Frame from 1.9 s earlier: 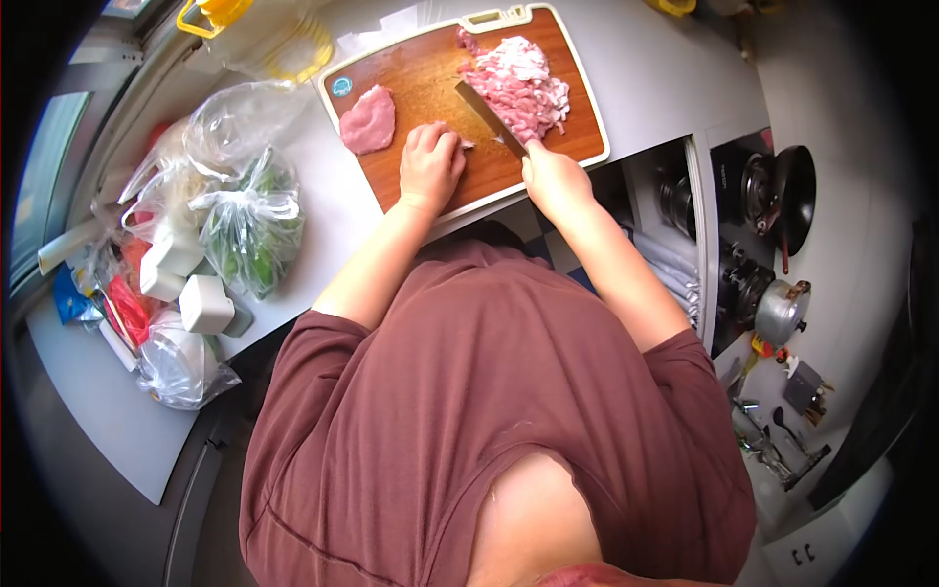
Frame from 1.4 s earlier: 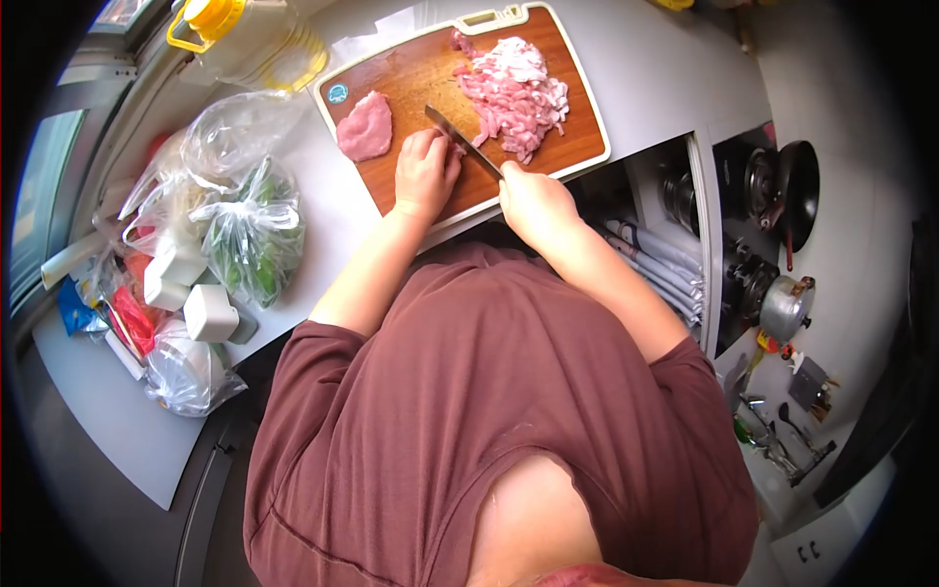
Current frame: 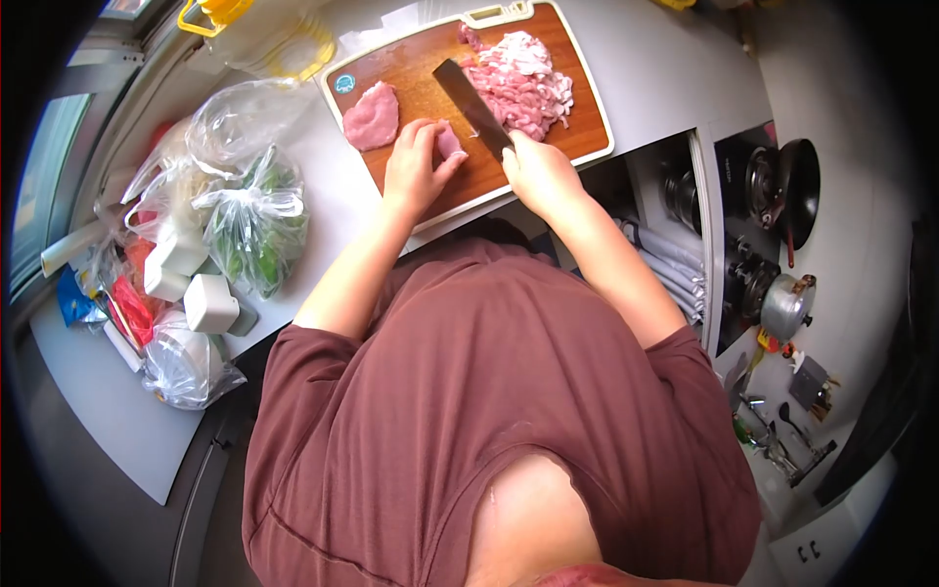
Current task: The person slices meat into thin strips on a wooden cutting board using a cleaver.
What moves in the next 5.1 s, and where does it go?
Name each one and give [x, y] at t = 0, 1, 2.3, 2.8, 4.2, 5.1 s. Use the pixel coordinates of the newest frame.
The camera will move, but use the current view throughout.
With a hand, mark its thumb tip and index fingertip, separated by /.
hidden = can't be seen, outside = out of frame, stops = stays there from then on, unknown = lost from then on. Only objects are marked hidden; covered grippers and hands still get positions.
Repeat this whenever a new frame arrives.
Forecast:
cleaver with wooden handle: [472, 106] [428, 98] [465, 128] [426, 94] [458, 131] [437, 109]
left hand: [461, 155]/[440, 129] [457, 156]/[455, 142] [451, 151]/[450, 139] stops
right hand: [508, 150]/[512, 151] [472, 142]/[473, 139] [504, 172]/[511, 169] [467, 129]/[468, 126] [501, 171]/[503, 165] [475, 143]/[477, 141]

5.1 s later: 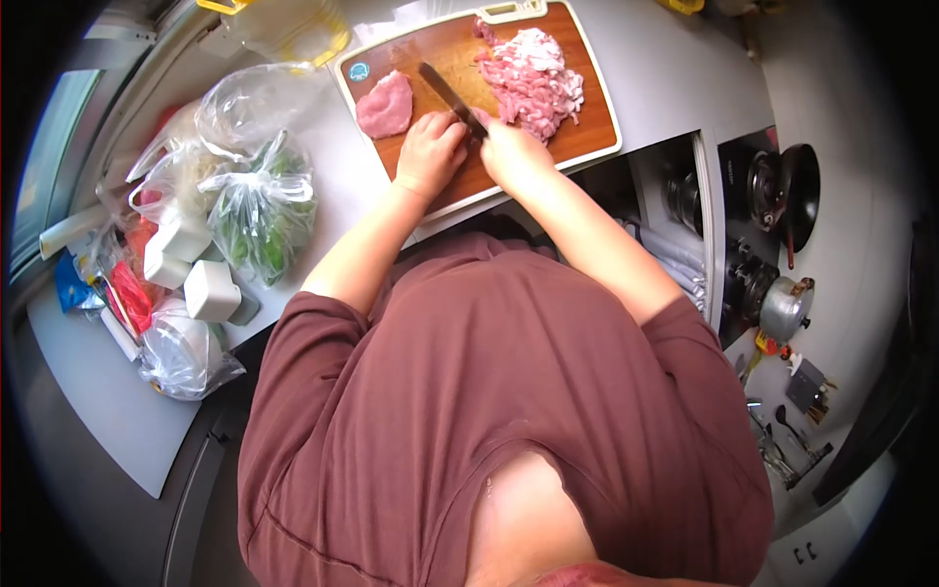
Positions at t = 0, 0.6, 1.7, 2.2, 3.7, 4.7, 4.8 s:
cleaver with wooden handle: [452, 100] [467, 101] [464, 115] [473, 126] [483, 120] [485, 89] [497, 92]
small piece of raw pork: [465, 132] [464, 130] hidden hidden hidden [483, 135] [484, 137]
right hand: [488, 134]/[490, 133] [506, 144]/[512, 143] [505, 155]/[507, 153] [508, 162]/[512, 159] [520, 170]/[522, 165] [509, 136]/[511, 133] [518, 139]/[522, 138]

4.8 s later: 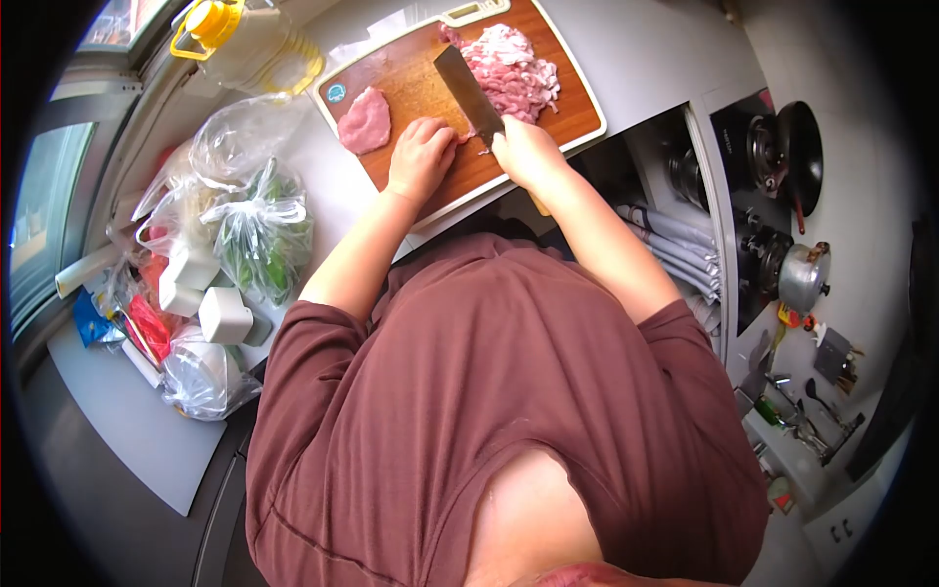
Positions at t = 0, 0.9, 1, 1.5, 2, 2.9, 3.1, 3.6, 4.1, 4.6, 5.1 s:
cleaver with wooden handle: [468, 92] [436, 98] [425, 86] [449, 112] [431, 84] [533, 108] [526, 109] [508, 113] [490, 116] [483, 90] [485, 110]
thick slab of lean pink pork: [364, 120] [364, 120] [364, 120] [364, 120] [364, 120] [364, 120] [364, 120] [365, 120] [366, 120] [416, 125] [423, 141]
left hand: [453, 143]/[453, 134] [445, 139]/[446, 130] [447, 141]/[447, 132] [447, 145]/[449, 137] [444, 144]/[446, 136] outside outside outside [351, 110]/[336, 106] [422, 111]/[399, 96] [419, 141]/[398, 141]
right hand: [495, 136]/[500, 134] [472, 136]/[472, 135] [463, 127]/[467, 123] [486, 151]/[493, 151] [464, 123]/[471, 120] [533, 102]/[526, 92] [528, 102]/[519, 93] [518, 128]/[496, 98] [539, 128]/[535, 116] [526, 127]/[513, 116] [524, 150]/[511, 137]

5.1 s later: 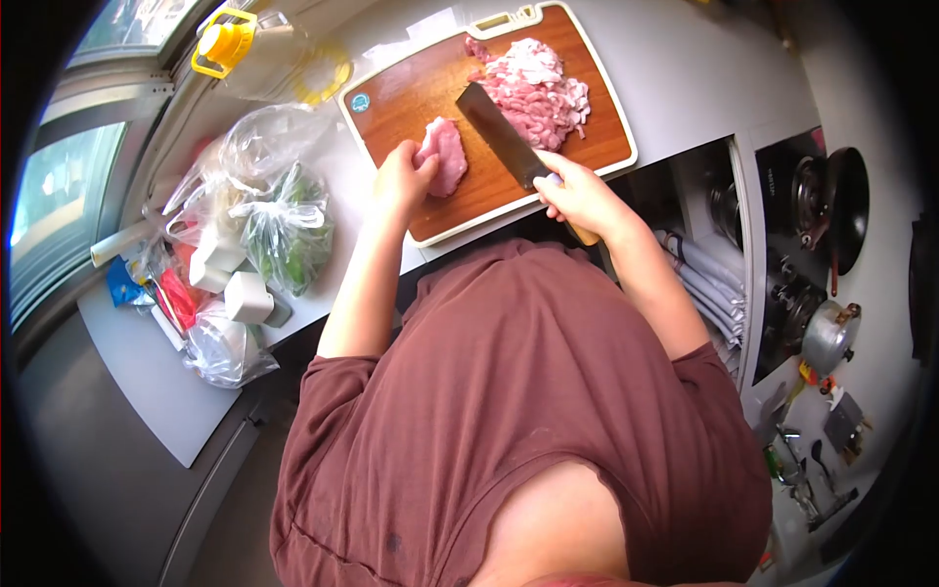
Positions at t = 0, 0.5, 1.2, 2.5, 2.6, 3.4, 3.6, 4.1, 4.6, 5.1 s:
cleaver with wooden handle: [500, 135] [518, 115] [516, 207] [503, 190] [501, 194] [490, 203] [496, 187] [496, 190] [497, 180] [487, 196]
thick slab of lean pink pork: [443, 157] [446, 159] [460, 166] [472, 168] [472, 168] [468, 175] [471, 170] [461, 165] [459, 168] [456, 174]
left hand: [436, 159]/[418, 155] [441, 158]/[433, 154] [462, 205]/[472, 162] [469, 192]/[487, 152] [470, 191]/[488, 151] [468, 187]/[487, 149] [471, 184]/[487, 144] [477, 143]/[477, 103] stops
right hand: [536, 181]/[527, 164] [557, 163]/[548, 158] [525, 253]/[515, 263] [507, 235]/[496, 252] [505, 237]/[493, 253] [493, 238]/[480, 254] [495, 233]/[483, 236] [481, 252]/[510, 219] [486, 235]/[514, 199] [469, 259]/[499, 223]

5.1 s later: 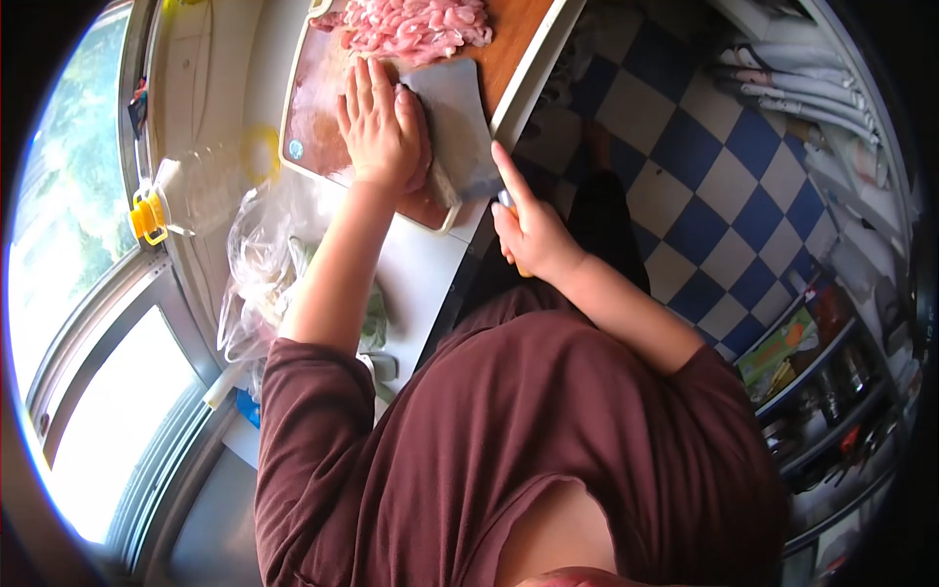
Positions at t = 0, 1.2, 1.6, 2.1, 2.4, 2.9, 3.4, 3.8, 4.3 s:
cleaver with wooden handle: [456, 131] [470, 144] [460, 138] [468, 159] [462, 151] [459, 154] [456, 159] [470, 200] [462, 202]
left hand: [406, 95]/[370, 60] [424, 130]/[390, 85] [424, 134]/[394, 88] [425, 131]/[394, 85] [425, 131]/[394, 87] [427, 133]/[397, 90] [415, 123]/[385, 84] [409, 119]/[379, 82] [406, 151]/[386, 134]
right hand: [493, 214]/[498, 148] [521, 214]/[513, 149] [503, 217]/[507, 154] [502, 240]/[510, 176] [494, 234]/[502, 168] [489, 229]/[498, 165] [490, 238]/[494, 174] [508, 275]/[508, 212] [510, 281]/[506, 222]

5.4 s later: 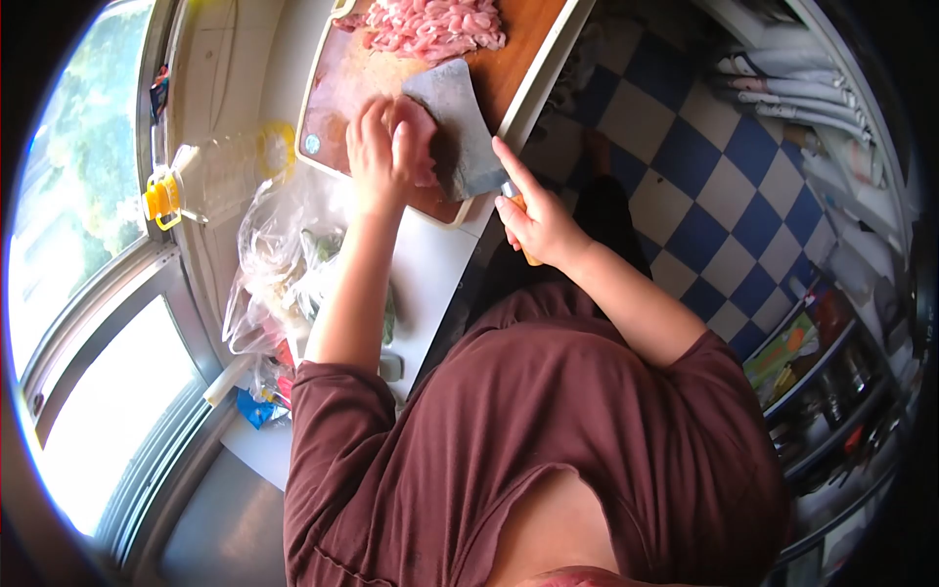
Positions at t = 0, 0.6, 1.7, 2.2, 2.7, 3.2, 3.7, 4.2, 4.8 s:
cleaver with wooden handle: [459, 129] [445, 106] [475, 189] [427, 181] [449, 132] [410, 96] [369, 98] [360, 104] [302, 109]
thick slab of lean pink pork: [414, 141] [418, 120] [425, 152] [419, 149] [417, 148] [419, 138] [410, 137] [400, 139] [395, 146]
left hand: [403, 125]/[386, 100] [435, 118]/[399, 74] [424, 111]/[391, 75] [395, 119]/[404, 140] [380, 147]/[389, 150] [386, 118]/[395, 133] [385, 118]/[388, 129] [375, 124]/[380, 131] [361, 129]/[370, 135]
right hand: [498, 205]/[496, 143] [487, 171]/[480, 109] [516, 263]/[510, 194] [510, 267]/[480, 210] [545, 204]/[502, 134] [499, 151]/[462, 91] [422, 146]/[413, 108] [405, 145]/[421, 133] [349, 132]/[362, 115]

